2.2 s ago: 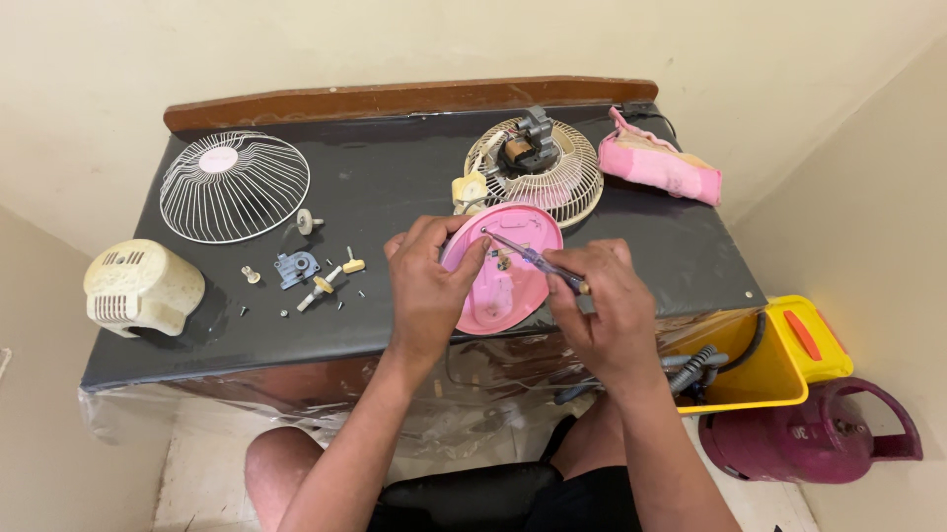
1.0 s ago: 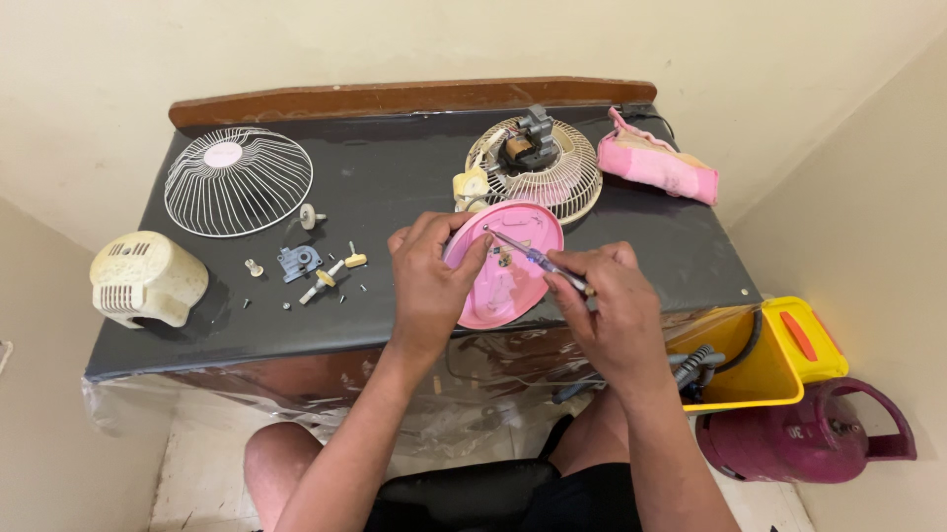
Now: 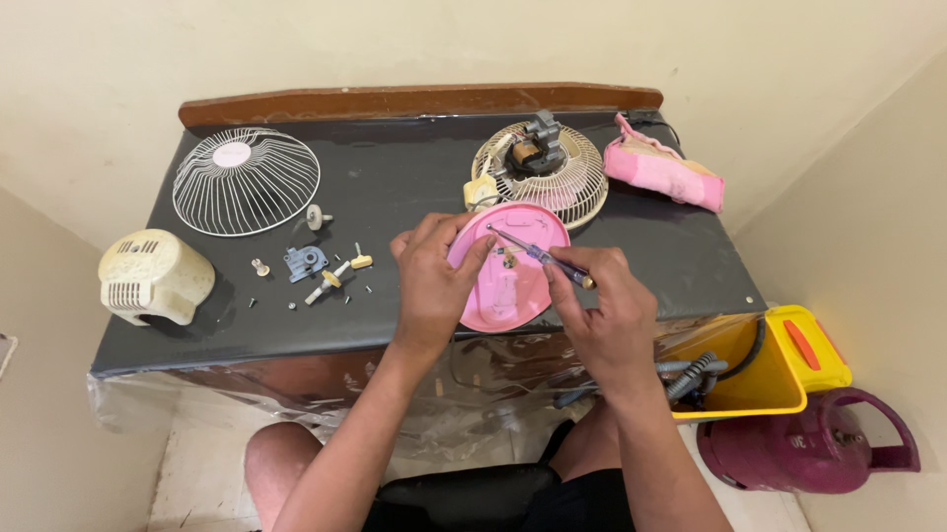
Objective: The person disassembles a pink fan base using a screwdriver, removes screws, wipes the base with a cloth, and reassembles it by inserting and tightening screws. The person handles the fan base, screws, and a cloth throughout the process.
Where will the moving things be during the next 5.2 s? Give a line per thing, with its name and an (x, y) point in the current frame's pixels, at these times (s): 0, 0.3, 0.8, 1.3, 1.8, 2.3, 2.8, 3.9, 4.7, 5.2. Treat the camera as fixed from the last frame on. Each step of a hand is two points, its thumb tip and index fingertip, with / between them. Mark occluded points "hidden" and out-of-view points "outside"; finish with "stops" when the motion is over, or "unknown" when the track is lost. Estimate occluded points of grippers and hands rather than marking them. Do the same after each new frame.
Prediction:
pink fan base: (507, 267) (504, 267) (491, 255) (491, 255) (491, 255) (491, 255) (491, 255) (500, 265) (495, 265) (492, 267)
purple-handled screwdriver: (543, 257) (550, 250) (498, 275) (389, 301) (383, 298) (387, 299) (397, 302) (580, 254) (583, 246) (588, 249)
small metal screw: (490, 226) (477, 223) (462, 219) (462, 219) (462, 219) (462, 219) (462, 219) hidden hidden hidden
small metal screw: (348, 300) (348, 300) (348, 300) (348, 300) (348, 300) (348, 300) hidden hidden (521, 223) (521, 225)
left hand: (492, 241)/(477, 221) (484, 243)/(468, 216) (425, 270)/(410, 237) (311, 329)/(299, 296) (323, 324)/(316, 302) (333, 318)/(328, 296) (345, 314)/(334, 291) (509, 255)/(501, 221) (530, 233)/(521, 217) (527, 232)/(515, 228)
right hand: (548, 270)/(563, 253) (565, 272)/(575, 250) (519, 291)/(521, 271) (408, 312)/(403, 296) (401, 307)/(398, 292) (403, 309)/(400, 292) (417, 314)/(414, 296) (603, 273)/(610, 256) (601, 263)/(607, 245) (607, 267)/(612, 252)

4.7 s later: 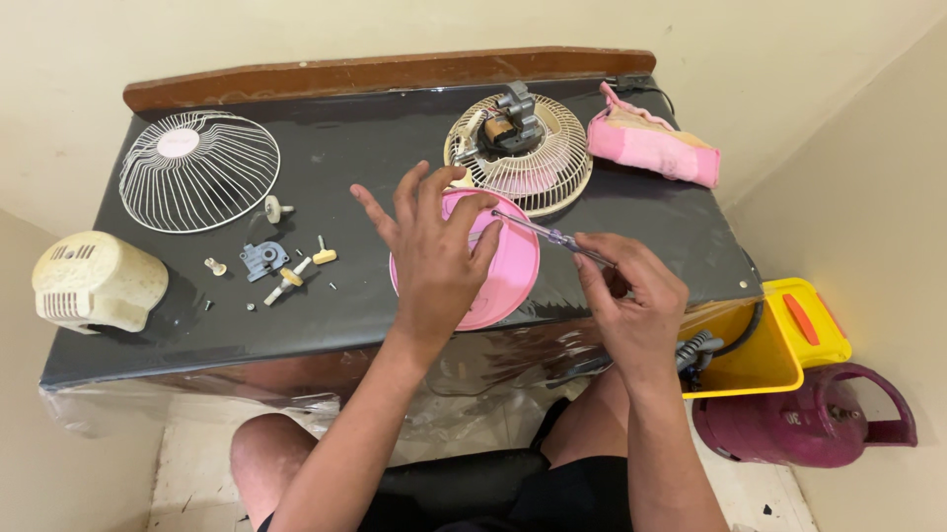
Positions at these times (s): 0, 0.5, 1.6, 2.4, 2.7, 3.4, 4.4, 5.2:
purple-handled screwdriver: (558, 238) (563, 242) (559, 247) (550, 241) (548, 241) (540, 228) (528, 226) (525, 230)
right hand: (579, 256)/(584, 237) (584, 260)/(590, 244) (576, 263)/(584, 250) (560, 256)/(572, 238) (557, 255)/(568, 238) (542, 239)/(559, 210) (533, 233)/(530, 213) (544, 248)/(539, 209)

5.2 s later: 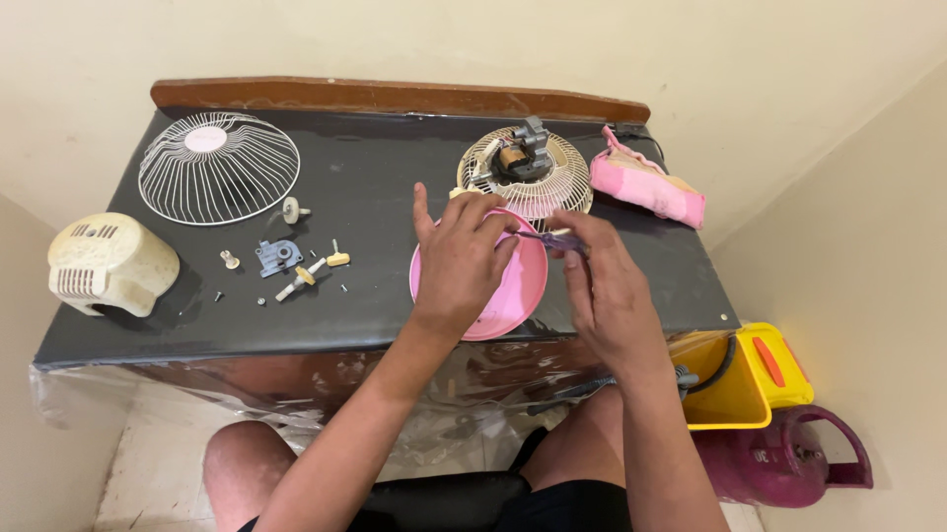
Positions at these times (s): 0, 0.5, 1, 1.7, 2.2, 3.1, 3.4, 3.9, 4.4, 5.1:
pink fan base: (479, 273) (480, 273) (483, 273) (486, 271) (487, 265) (486, 257) (493, 259) (488, 258) (481, 254) (477, 253)
purple-handled screwdriver: (552, 239) (550, 254) (559, 250) (561, 246) (572, 244) (577, 253) (586, 254) (582, 259) (573, 258) (563, 259)
small metal screw: hidden hidden hidden (455, 229) (458, 224) (465, 221) (476, 226) (469, 228) (460, 225) (455, 223)
left hand: (518, 242)/(512, 227) (516, 242)/(514, 228) (504, 242)/(513, 225) (485, 252)/(441, 203) (477, 251)/(457, 219) (477, 246)/(457, 210) (486, 249)/(466, 214) (478, 250)/(460, 214) (471, 248)/(451, 211) (468, 247)/(448, 210)
right hand: (567, 257)/(567, 221) (553, 267)/(558, 246) (572, 259)/(577, 238) (582, 264)/(584, 237) (588, 258)/(603, 240) (605, 271)/(619, 265) (605, 275)/(616, 254) (600, 270)/(618, 244) (583, 277)/(598, 263) (568, 270)/(588, 269)

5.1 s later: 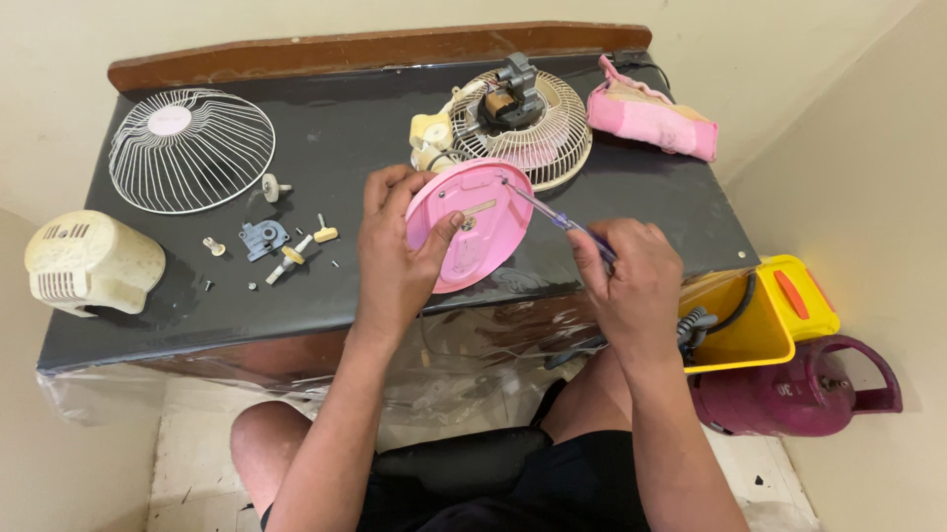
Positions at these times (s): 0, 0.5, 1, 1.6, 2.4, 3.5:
purple-handled screwdriver: (562, 222) (557, 219) (559, 218) (561, 220) (543, 242) (394, 269)
small metal screw: (441, 194) (437, 191) (437, 194) (439, 194) (424, 192) (414, 186)
small metal screw: (505, 180) (499, 180) (500, 181) (503, 184) (484, 180) (472, 174)
left hand: (458, 218)/(432, 180) (456, 216)/(428, 178) (456, 219)/(428, 179) (458, 219)/(428, 181) (441, 218)/(404, 172) (333, 277)/(328, 251)
right hand: (569, 234)/(590, 231) (565, 233)/(594, 221) (571, 234)/(591, 217) (566, 233)/(585, 235) (560, 262)/(573, 241) (422, 280)/(414, 260)

